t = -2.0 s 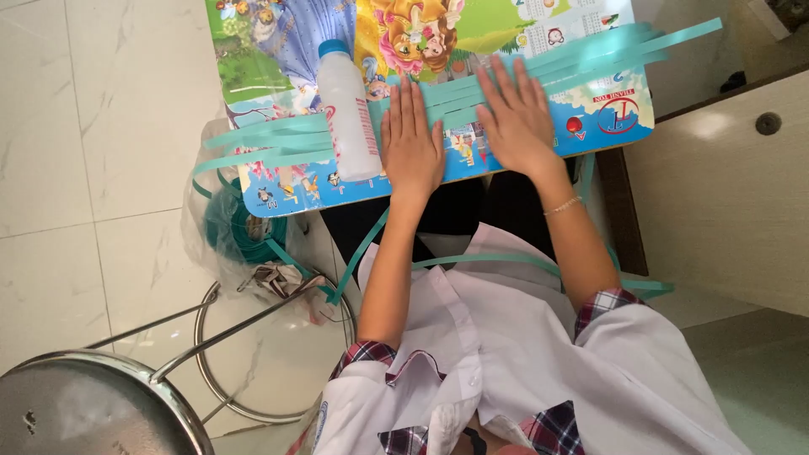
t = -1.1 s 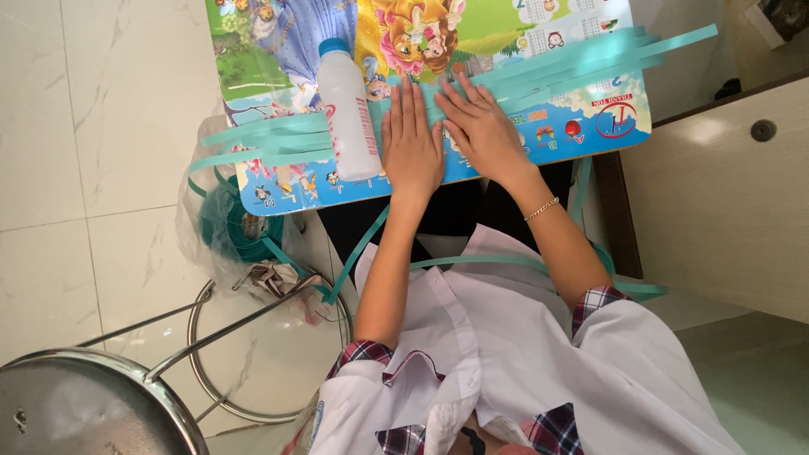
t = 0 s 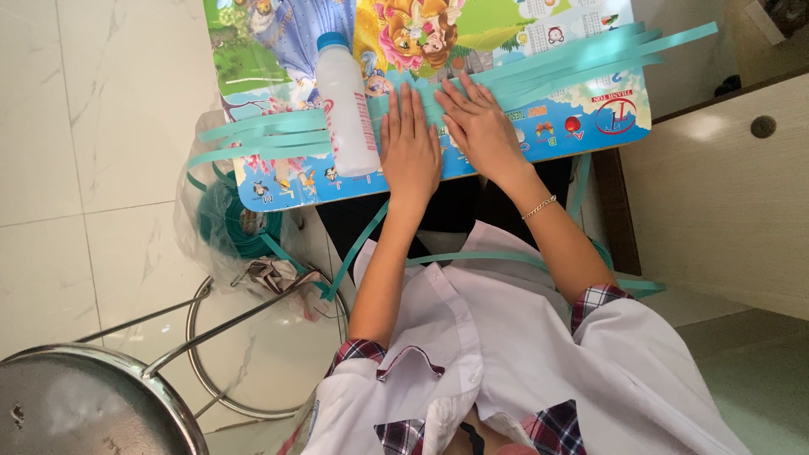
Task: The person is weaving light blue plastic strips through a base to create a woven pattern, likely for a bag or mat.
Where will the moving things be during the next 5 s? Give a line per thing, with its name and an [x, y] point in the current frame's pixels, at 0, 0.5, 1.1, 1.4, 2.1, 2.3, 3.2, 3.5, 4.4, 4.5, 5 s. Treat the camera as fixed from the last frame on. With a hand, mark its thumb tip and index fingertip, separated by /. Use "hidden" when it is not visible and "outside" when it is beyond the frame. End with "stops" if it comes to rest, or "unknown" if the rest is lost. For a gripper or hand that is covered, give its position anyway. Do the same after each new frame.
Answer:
left hand: [433, 123]/[414, 90] [434, 145]/[421, 116] [438, 153]/[424, 125] [436, 150]/[424, 121] [438, 148]/[423, 117] [438, 149]/[424, 120] [433, 150]/[423, 122] [439, 147]/[420, 115] [438, 159]/[423, 131] [436, 157]/[423, 131] [440, 145]/[421, 112]

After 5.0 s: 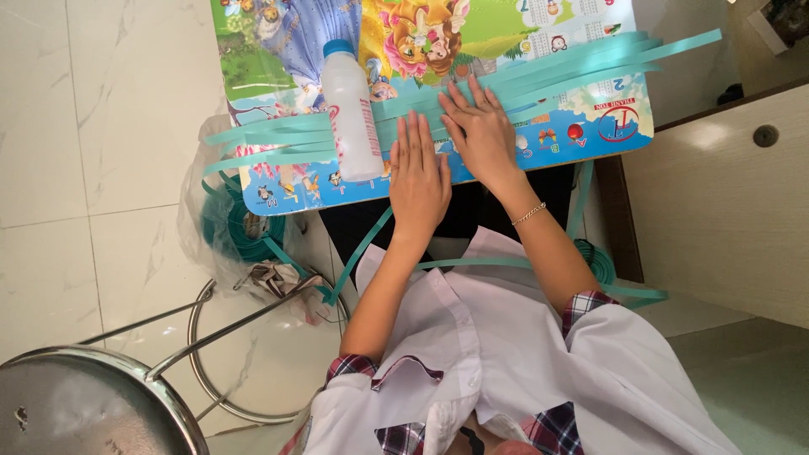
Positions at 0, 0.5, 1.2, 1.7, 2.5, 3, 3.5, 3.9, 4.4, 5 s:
left hand: [444, 152]/[425, 119] [441, 123]/[421, 91] [442, 124]/[423, 90] [441, 121]/[424, 89] [441, 122]/[423, 89] [438, 122]/[422, 88] [438, 122]/[422, 89] [437, 122]/[423, 90] [438, 123]/[422, 91] [443, 128]/[434, 104]
right hand: [444, 117]/[439, 95] [444, 116]/[439, 95] [495, 113]/[486, 90] [494, 110]/[486, 89] [470, 123]/[465, 91] [482, 116]/[510, 61] [500, 111]/[530, 58] [490, 124]/[467, 94] [485, 117]/[469, 90] [466, 116]/[452, 89]

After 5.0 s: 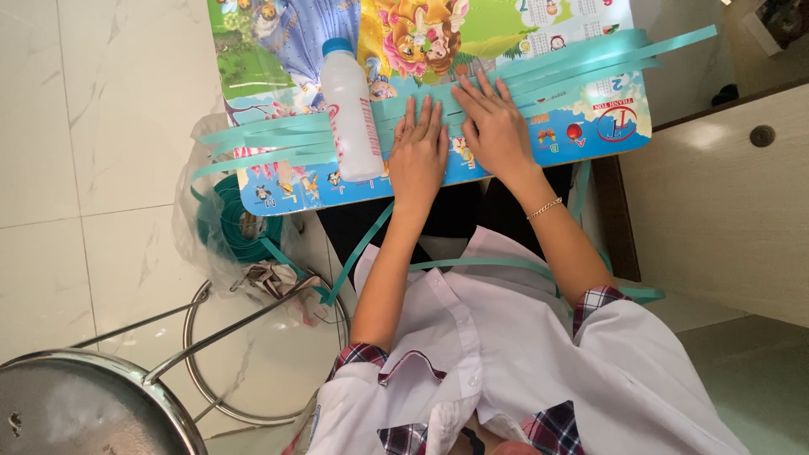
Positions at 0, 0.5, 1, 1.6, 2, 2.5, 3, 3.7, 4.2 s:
light blue plastic strip: [490, 262] [490, 262] [501, 277] [451, 181] [442, 174] [431, 191] [435, 188] [438, 187] [440, 177]
left hand: [445, 127]/[436, 103] [445, 127]/[437, 104] [457, 280]/[454, 275] [384, 190]/[378, 194] [368, 182]/[350, 192] [369, 188]/[359, 192] [400, 208]/[379, 185] [450, 210]/[436, 183] [473, 213]/[457, 176]

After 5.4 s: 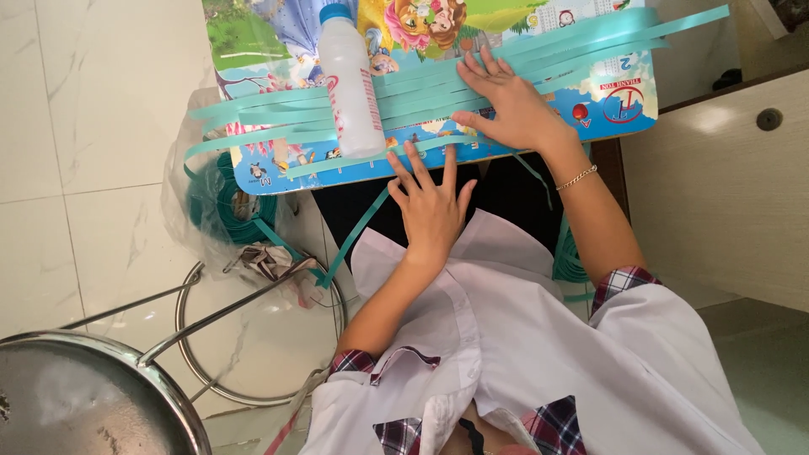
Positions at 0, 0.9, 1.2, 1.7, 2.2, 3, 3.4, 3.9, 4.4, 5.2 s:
light blue plastic strip: [442, 142] [442, 137] [440, 136] [444, 129] stops
left hand: [475, 178]/[450, 145] [470, 168]/[448, 131] [450, 169]/[431, 145] [375, 113]/[322, 70] [377, 117]/[320, 73] [449, 162]/[423, 125] [455, 163]/[422, 127] [454, 156]/[421, 126] [455, 154]/[418, 117] [462, 161]/[445, 125]
right hand: [456, 118]/[456, 62] [455, 135]/[456, 63] [450, 132]/[455, 66] [452, 123]/[456, 64] [453, 119]/[457, 64] [455, 117]/[456, 62] [455, 117]/[457, 62] [455, 116]/[455, 63] [456, 116]/[446, 79] [461, 111]/[447, 82]

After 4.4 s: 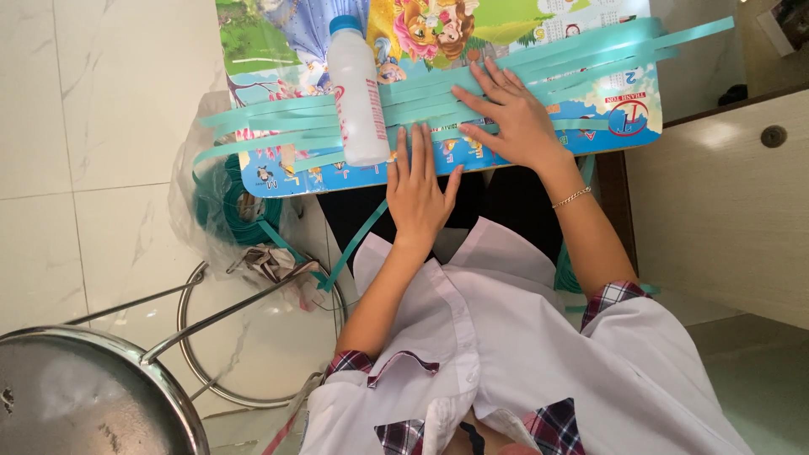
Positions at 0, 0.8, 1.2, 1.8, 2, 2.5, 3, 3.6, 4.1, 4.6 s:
left hand: [461, 163]/[424, 125] [467, 169]/[451, 134] [468, 162]/[450, 130] [470, 166]/[449, 131] [472, 165]/[450, 129] [469, 165]/[451, 131] [463, 150]/[431, 111] [443, 115]/[422, 77] [444, 113]/[424, 79] [444, 117]/[445, 82]
right hand: [462, 125]/[453, 89] [467, 121]/[454, 92] [468, 117]/[453, 92] [464, 125]/[453, 95] [466, 120]/[453, 92] [463, 117]/[453, 93] [462, 117]/[453, 94] [465, 117]/[453, 94] [455, 113]/[449, 83] [478, 99]/[467, 73]

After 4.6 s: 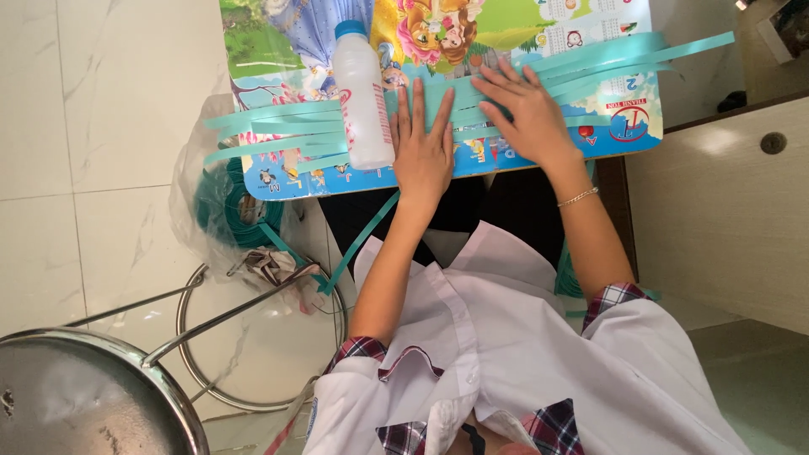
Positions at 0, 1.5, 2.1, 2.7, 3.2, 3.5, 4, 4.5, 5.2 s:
bunch of light blue plastic strips: [453, 102] [454, 104] [455, 105] [454, 106] [453, 106] [448, 111] [440, 113] stops
light blue plastic strip: [456, 135] [459, 138] [460, 138] [460, 137] [459, 138] [450, 142] [442, 142] stops
light blue plastic strip: [364, 234] [364, 234] [364, 234] [364, 234] [364, 234] [364, 234] [416, 225] [421, 220] [424, 224]
left hand: [448, 123]/[450, 88] [438, 135]/[444, 80] [452, 124]/[450, 87] [451, 124]/[439, 85] [452, 124]/[441, 87] [445, 207]/[470, 204] [414, 227]/[425, 235] [423, 217]/[428, 225] [428, 212]/[438, 224]
right hand: [482, 105]/[472, 79] [469, 113]/[460, 81] [472, 111]/[461, 87] [470, 111]/[463, 88] [452, 117]/[451, 76] [456, 117]/[452, 76] [452, 116]/[448, 76] stops

